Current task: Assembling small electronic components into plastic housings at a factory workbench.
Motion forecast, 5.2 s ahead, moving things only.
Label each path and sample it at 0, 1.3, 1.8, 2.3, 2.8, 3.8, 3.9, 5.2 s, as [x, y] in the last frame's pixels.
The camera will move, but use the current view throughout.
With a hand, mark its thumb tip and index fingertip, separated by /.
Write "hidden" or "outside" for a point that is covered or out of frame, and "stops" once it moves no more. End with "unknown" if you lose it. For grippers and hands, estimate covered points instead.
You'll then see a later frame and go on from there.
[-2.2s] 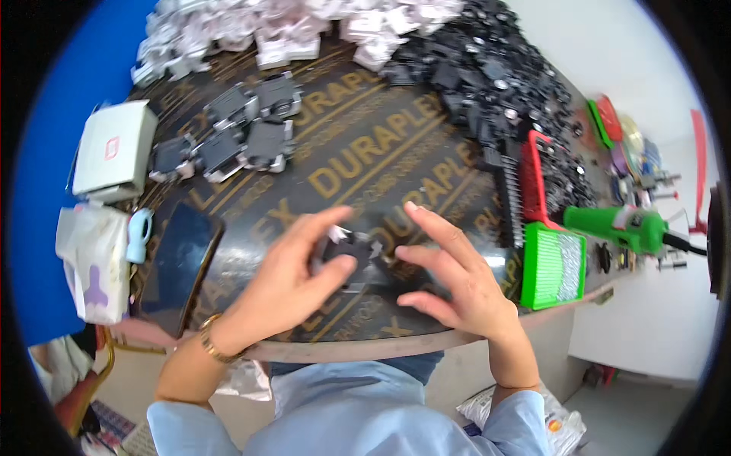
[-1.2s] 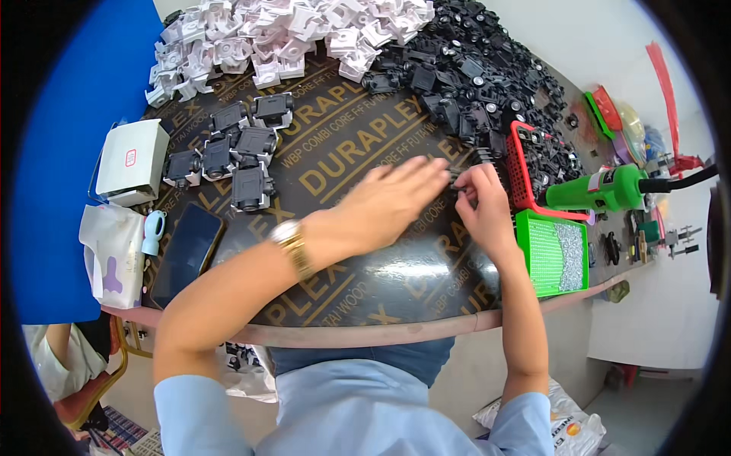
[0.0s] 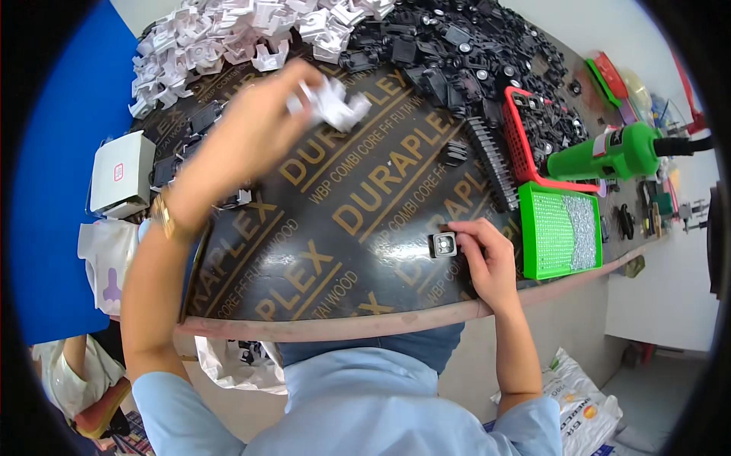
white plastic housing: [320, 100] [347, 238] [324, 228] [327, 232] [356, 242] [346, 237] [341, 235] [339, 251]
white plastic housing: [348, 112] [438, 196] stops
black square window insert: [443, 244] [397, 245] [390, 223] [356, 244] [351, 257] [343, 245] [340, 244] [355, 267]
left hand: [304, 112]/[317, 87] [361, 271]/[359, 215] [365, 268]/[342, 203] [360, 263]/[355, 208] [364, 283]/[360, 240] [369, 280]/[355, 222] [367, 280]/[351, 218] [369, 288]/[363, 233]
right hand: [462, 237]/[455, 229] [405, 240]/[415, 230] [390, 221]/[406, 224] [360, 240]/[371, 239] [577, 186]/[578, 183] [566, 146]/[568, 143] [572, 155]/[575, 148] [383, 261]/[386, 211]

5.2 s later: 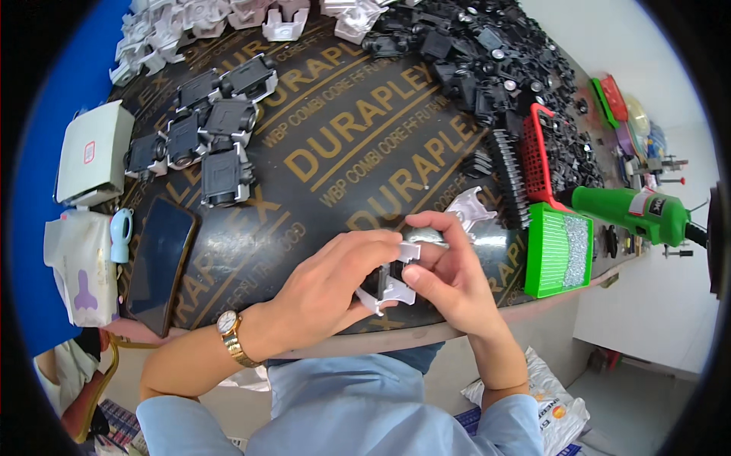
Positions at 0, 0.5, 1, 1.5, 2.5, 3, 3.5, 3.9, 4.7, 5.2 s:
white plastic housing: [391, 279] [386, 253] [350, 240] [340, 237] [350, 248] [278, 159] stops
white plastic housing: [471, 209] [471, 209] [471, 209] [471, 209] [471, 209] [471, 209] [471, 209] [462, 220] [399, 249] [400, 252]
black square window insert: [378, 280] [369, 253] [340, 239] [334, 236] hidden hidden hidden hidden hidden hidden
small black plastic part: [402, 269] [407, 251] [375, 240] [367, 233] hidden hidden hidden hidden hidden hidden
black wheeled chassis: hidden [466, 87] [400, 206] [400, 206] [354, 227] [278, 140] stops
black square window insert: hidden hidden hidden hidden hidden [477, 161] [494, 194] [481, 243] [471, 246] [467, 250]
left hand: [387, 301]/[396, 248] [374, 283]/[375, 222] [339, 273]/[344, 209] [334, 267]/[332, 210] [346, 255]/[348, 193] [399, 220]/[429, 179] [446, 167]/[479, 154] [450, 236]/[461, 181] [376, 276]/[395, 216] [375, 279]/[396, 222]
right hand: [406, 275]/[411, 220] [472, 102]/[483, 97] [427, 235]/[419, 214] [404, 236]/[418, 215] [380, 290]/[383, 255] [483, 173]/[491, 165] [496, 200]/[498, 192] [502, 242]/[494, 227] [494, 249]/[489, 226] [493, 256]/[492, 234]

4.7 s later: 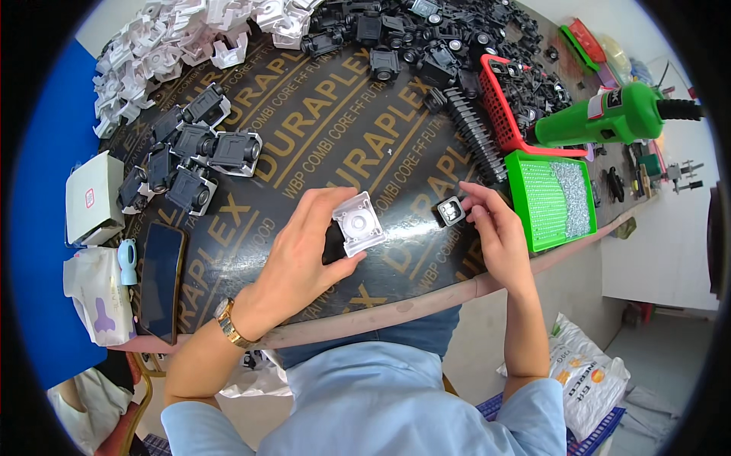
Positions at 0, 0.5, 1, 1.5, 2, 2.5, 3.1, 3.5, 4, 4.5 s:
white plastic housing: [359, 223] [361, 226] [361, 226] [362, 228] [350, 235] [345, 234] [335, 238] [333, 234] [334, 235] [328, 242]
black square window insert: [450, 211] [446, 216] [447, 215] [442, 218] [388, 227] [385, 229] [352, 249] [373, 226] [356, 225] [322, 257]
left hand: [353, 256]/[351, 193] [352, 260]/[353, 198] [352, 260]/[353, 198] [359, 264]/[351, 194] [360, 268]/[356, 201] [328, 209]/[370, 212] [314, 201]/[366, 214] [310, 196]/[360, 216] [307, 196]/[356, 214] [301, 196]/[355, 216]
right hand: [475, 209]/[464, 186] [476, 217]/[470, 194] [478, 216]/[472, 194] [452, 216]/[459, 188] [395, 224]/[399, 211] [394, 227]/[396, 207] [363, 248]/[361, 226] [382, 229]/[385, 212] [372, 224]/[369, 210] [475, 242]/[480, 220]

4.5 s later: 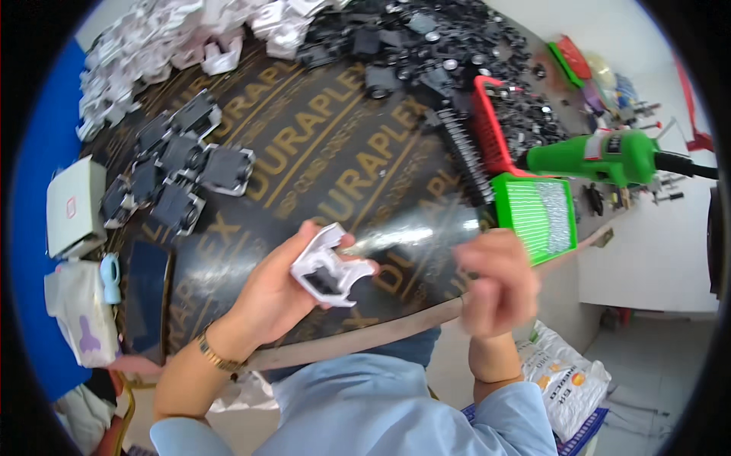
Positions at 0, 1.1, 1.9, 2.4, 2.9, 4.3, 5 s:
white plastic housing: [331, 267] [324, 249] [324, 249] [315, 238] [317, 232] [342, 251] [325, 216]
black square window insert: [321, 279] [312, 262] [314, 261] [304, 248] [304, 240] [329, 264] [313, 228]
small black plastic part: hidden hidden hidden hidden [447, 214] [363, 236] [336, 202]
black wheeled chassis: [380, 81] [380, 81] [380, 81] [380, 81] [380, 81] [380, 81] [371, 116]
left hand: [301, 215]/[355, 238] [295, 202]/[349, 226] [299, 202]/[349, 226] [287, 196]/[342, 221] [267, 185]/[337, 210] [300, 209]/[348, 196] [280, 191]/[322, 186]
right hand: [476, 271]/[484, 252] [535, 132]/[534, 126] [519, 121]/[528, 116] [569, 142]/[570, 137] [440, 226]/[447, 192] [356, 253]/[346, 201] [376, 148]/[385, 134]

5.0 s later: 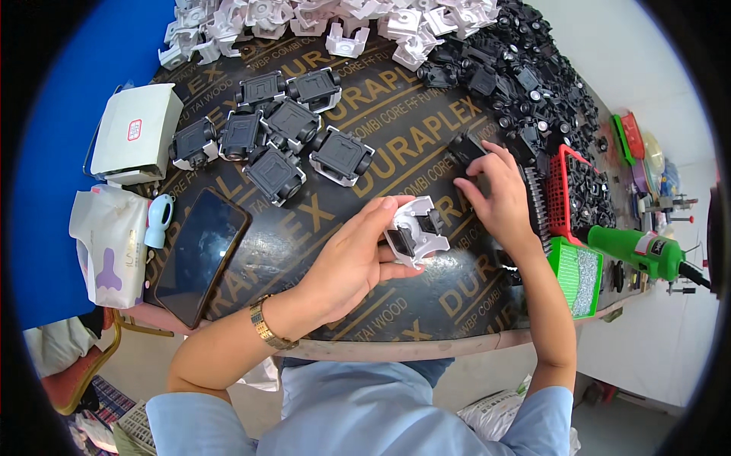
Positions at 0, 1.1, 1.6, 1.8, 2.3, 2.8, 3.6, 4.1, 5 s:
white plastic housing: [417, 231] [410, 241] [397, 244] [397, 227] [398, 231] [408, 231] [410, 250] [408, 251] hidden
black wheeled chassis: [343, 154] [343, 154] [343, 154] [343, 154] [343, 154] [343, 154] [343, 154] [343, 154] [341, 125]
black square window insert: [402, 239] [392, 243] [394, 246] hidden hidden hidden [410, 253] [409, 252] hidden
small black plastic part: [431, 222] [424, 239] [432, 240] [435, 240] [443, 241] [444, 254] hidden hidden hidden
black wheeled chassis: [467, 152] [471, 215] [426, 248] [432, 244] [419, 250] [417, 267] [440, 260] [438, 255] hidden
left hand: [387, 197]/[416, 202] [385, 193]/[426, 215] [385, 189]/[429, 210] [414, 220]/[426, 207] [400, 221]/[424, 205] [401, 250]/[423, 215] [405, 217]/[439, 215] [409, 215]/[440, 216] [355, 203]/[374, 153]
right hand: [460, 180]/[474, 171] [472, 253]/[477, 214] [435, 286]/[435, 252] [435, 286]/[441, 256] [439, 254]/[440, 222] [429, 268]/[429, 247] [432, 307]/[454, 256] [431, 299]/[451, 250] [461, 255]/[472, 236]

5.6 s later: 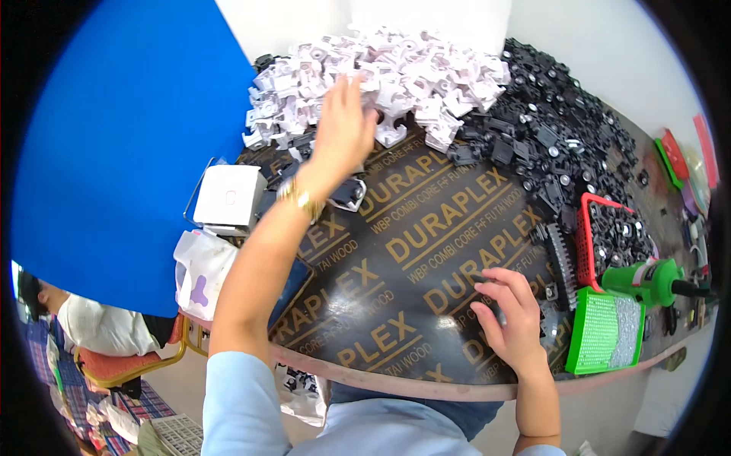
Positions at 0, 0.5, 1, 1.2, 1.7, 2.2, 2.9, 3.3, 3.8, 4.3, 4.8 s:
white plastic housing: hidden [384, 131] [463, 264] [452, 297] [451, 306] [451, 306] [451, 306] [447, 306] [445, 306] [451, 302] [451, 304]
black square window insert: hidden hidden hidden hidden [491, 281] [489, 279] [508, 280] [477, 302] [460, 308] [454, 309] [453, 312]
left hand: [373, 120]/[360, 77] [380, 148]/[389, 97] [454, 284]/[483, 220] [450, 319]/[477, 251] [474, 286]/[496, 266] [473, 289]/[493, 271] [459, 293]/[473, 243] [429, 326]/[459, 277] [426, 331]/[457, 277] [429, 323]/[461, 270] [431, 323]/[460, 272]
right hand: [472, 306]/[482, 289] [482, 324]/[489, 303] [540, 241]/[542, 236] [536, 241]/[539, 234] [515, 271]/[509, 264] [510, 276]/[506, 267] [511, 280]/[507, 271] [482, 303]/[475, 290] [466, 308]/[458, 295] [463, 314]/[455, 299] [462, 321]/[454, 302]

